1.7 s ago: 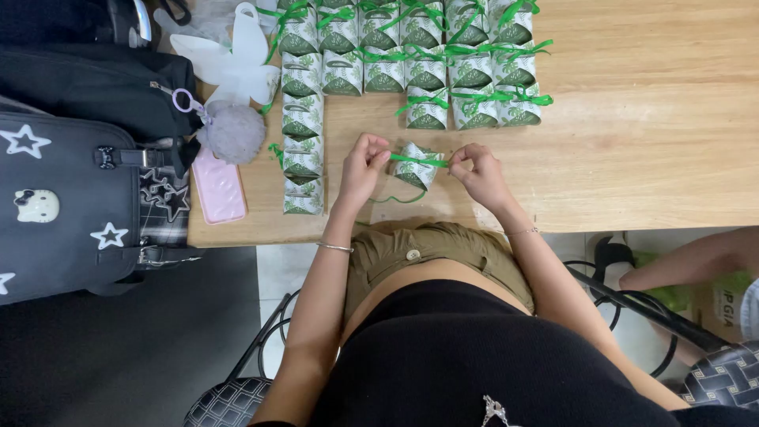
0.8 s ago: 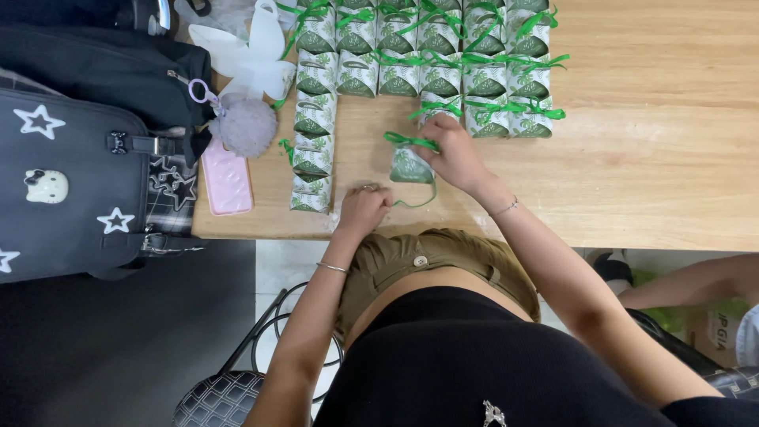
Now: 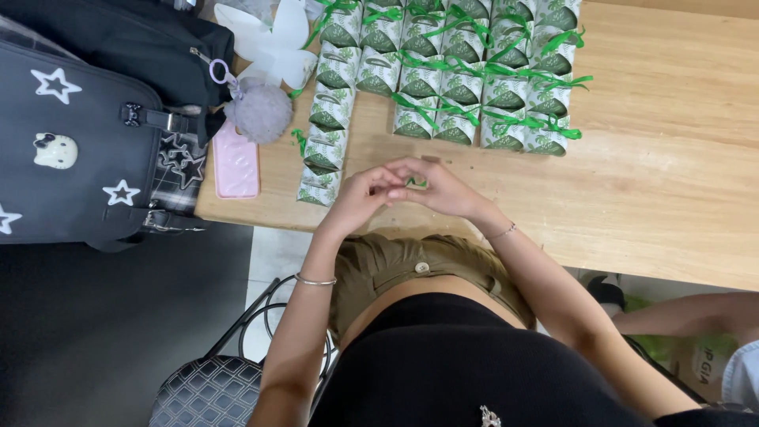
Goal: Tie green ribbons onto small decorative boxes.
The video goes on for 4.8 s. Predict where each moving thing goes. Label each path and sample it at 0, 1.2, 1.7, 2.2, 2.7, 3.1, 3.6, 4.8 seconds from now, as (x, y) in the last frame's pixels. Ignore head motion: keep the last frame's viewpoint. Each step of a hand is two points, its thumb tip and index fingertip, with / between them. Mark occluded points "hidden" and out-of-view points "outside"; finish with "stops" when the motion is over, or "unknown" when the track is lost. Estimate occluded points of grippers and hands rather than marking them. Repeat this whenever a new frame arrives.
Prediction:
green and white gift box: (378, 74) (378, 74) (407, 68) (411, 133) (423, 174) (422, 177) (418, 176) (415, 176)
green ribbon: (415, 183) (442, 181) (481, 193) (471, 203) (449, 211) (447, 202) (431, 181) (429, 163)
left hand: (398, 192)/(398, 185) (405, 199)/(400, 190) (396, 61)/(402, 52) (410, 138)/(403, 137) (421, 185)/(423, 172) (417, 179)/(416, 176) (380, 175)/(381, 181) (414, 155)/(410, 138)
right hand: (392, 198)/(382, 164) (514, 163)/(495, 155) (506, 174)/(500, 167) (486, 160)/(482, 157) (428, 173)/(428, 173) (432, 178)/(424, 176) (453, 190)/(453, 198) (451, 141)/(441, 146)

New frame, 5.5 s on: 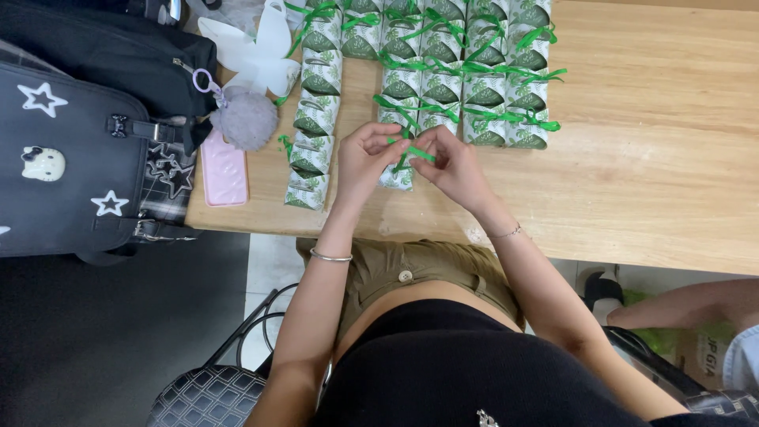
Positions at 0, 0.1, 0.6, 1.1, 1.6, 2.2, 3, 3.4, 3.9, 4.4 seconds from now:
green and white gift box: (397, 174) (397, 174) (400, 173) (402, 169) (400, 166) (405, 170) (412, 176) (414, 177) stops
green ribbon: (409, 153) (410, 154) (416, 157) (408, 156) (401, 158) (405, 163) (416, 174) (419, 175) (427, 165) (428, 165)
left hand: (405, 143)/(399, 129) (404, 146)/(396, 132) (408, 159)/(403, 139) (401, 150)/(400, 137) (346, 146)/(337, 140) (331, 163)/(326, 161) (406, 176)/(404, 166) (402, 176)/(392, 181) (407, 162)/(417, 157) (419, 165)/(417, 160)
right hand: (412, 161)/(417, 152) (415, 160)/(423, 146) (418, 160)/(414, 151) (426, 148)/(429, 147) (470, 165)/(472, 168) (496, 160)/(503, 164) (428, 186)/(430, 174) (446, 178)/(448, 177) (446, 161)/(435, 160) (438, 160)/(433, 152)

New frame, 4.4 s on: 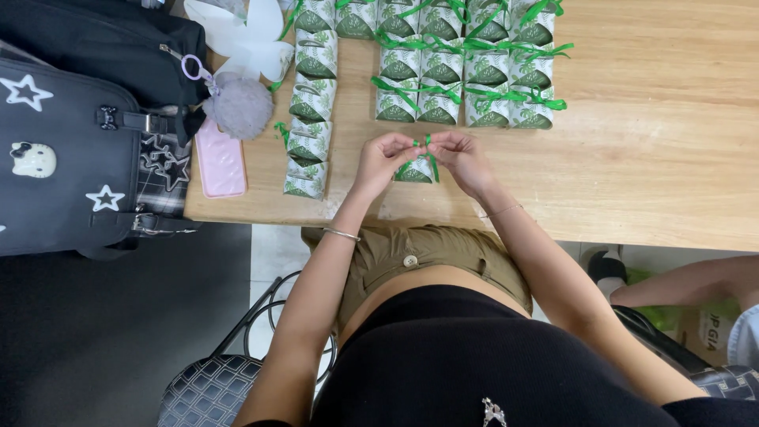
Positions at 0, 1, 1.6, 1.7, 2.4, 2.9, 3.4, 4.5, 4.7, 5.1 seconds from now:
green and white gift box: (415, 167) (414, 169) (420, 168) (423, 167) (421, 160) (420, 162) (412, 161) (337, 31) (353, 19) (353, 19)
green ribbon: (425, 151) (415, 158) (419, 155) (422, 151) (430, 151) (424, 151) (415, 154) (331, 13) (352, 2) (352, 2)
left hand: (416, 151)/(414, 146) (417, 149)/(412, 145) (418, 156)/(417, 156) (416, 156)/(417, 158) (411, 148)/(410, 142) (400, 150)/(391, 146) (398, 154)/(392, 145) (301, 189)/(297, 181) (280, 145)/(276, 136) (317, 78)/(313, 70)
right hand: (435, 146)/(430, 138) (422, 158)/(425, 143) (427, 151)/(430, 146) (431, 147)/(434, 142) (445, 156)/(445, 156) (449, 157)/(450, 159) (426, 171)/(427, 151) (359, 37)/(355, 23) (373, 65)/(369, 48) (395, 148)/(390, 142)

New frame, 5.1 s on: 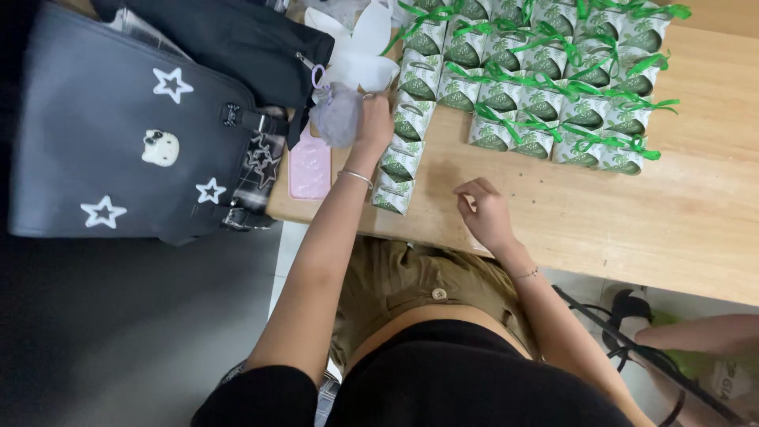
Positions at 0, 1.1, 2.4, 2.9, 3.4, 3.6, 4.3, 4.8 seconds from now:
green and white gift box: (419, 78) (419, 78) (435, 101) (476, 154) (475, 188) (471, 189) (474, 190) (484, 193)
green ribbon: hidden (438, 187) (480, 214) (481, 218) (465, 228) (466, 228) (476, 201) (491, 198)
left hand: (390, 108)/(388, 99) (434, 208)/(429, 202) (427, 84)/(429, 80) (467, 158)/(459, 153) (467, 190)/(463, 187) (461, 193)/(467, 184) (446, 164)/(444, 168) (465, 160)/(475, 164)
right hand: (461, 198)/(458, 192) (449, 180)/(439, 175) (512, 183)/(510, 183) (506, 179)/(508, 186) (470, 198)/(472, 200) (475, 198)/(470, 194) (504, 217)/(502, 207) (526, 224)/(512, 202)

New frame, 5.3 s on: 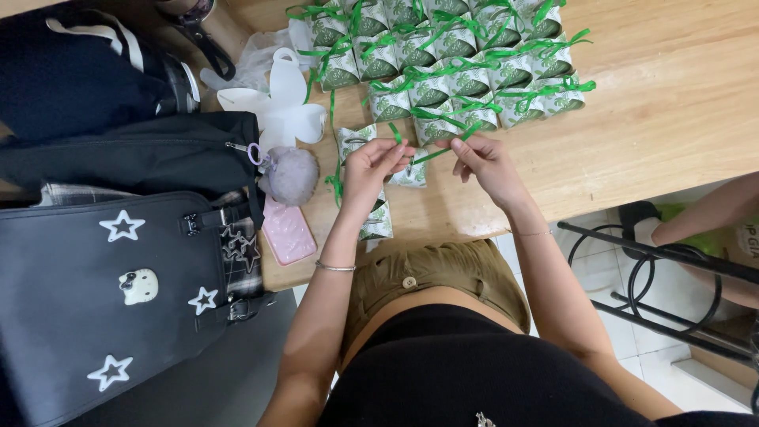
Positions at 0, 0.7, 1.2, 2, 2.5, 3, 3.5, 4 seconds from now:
green and white gift box: (409, 170) (410, 176) (407, 174) (411, 172) (411, 169) (415, 166) (444, 184) (460, 189)
green ribbon: (429, 155) (428, 145) (418, 161) (412, 159) (421, 154) (421, 165) (443, 179) (463, 185)
left hand: (399, 149)/(404, 142) (424, 151)/(421, 145) (413, 158)/(404, 145) (413, 154)/(406, 141) (413, 154)/(401, 148) (357, 162)/(347, 155) (369, 193)/(369, 186) (457, 193)/(449, 169)
right hand: (454, 144)/(441, 150) (427, 152)/(426, 153) (423, 169)/(414, 147) (420, 166)/(417, 165) (426, 161)/(427, 162) (487, 172)/(493, 178) (521, 167)/(529, 172) (473, 197)/(471, 175)

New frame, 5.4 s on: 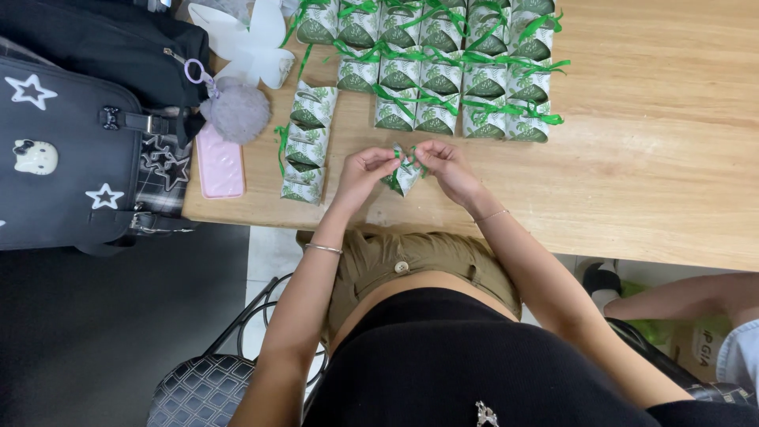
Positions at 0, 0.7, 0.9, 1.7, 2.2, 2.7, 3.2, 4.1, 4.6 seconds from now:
green and white gift box: (403, 173) (401, 181) (399, 181) (402, 180) (406, 169) (406, 173) (408, 169) (395, 164) (360, 104)
green ribbon: (401, 161) (405, 164) (403, 162) (399, 172) (407, 173) (406, 167) (409, 162) (399, 147) (356, 93)
left hand: (395, 163)/(398, 157) (405, 163)/(401, 158) (405, 162)/(401, 158) (400, 167)/(395, 165) (400, 164)/(403, 167) (402, 170)/(402, 166) (390, 169)/(383, 161) (361, 199)/(359, 196) (350, 217)/(346, 215)
right hand: (420, 152)/(414, 151) (411, 164)/(414, 155) (407, 164)/(412, 155) (409, 163)/(413, 156) (409, 172)/(414, 165) (415, 167)/(417, 165) (430, 162)/(429, 163) (403, 157)/(406, 148) (375, 105)/(375, 98)

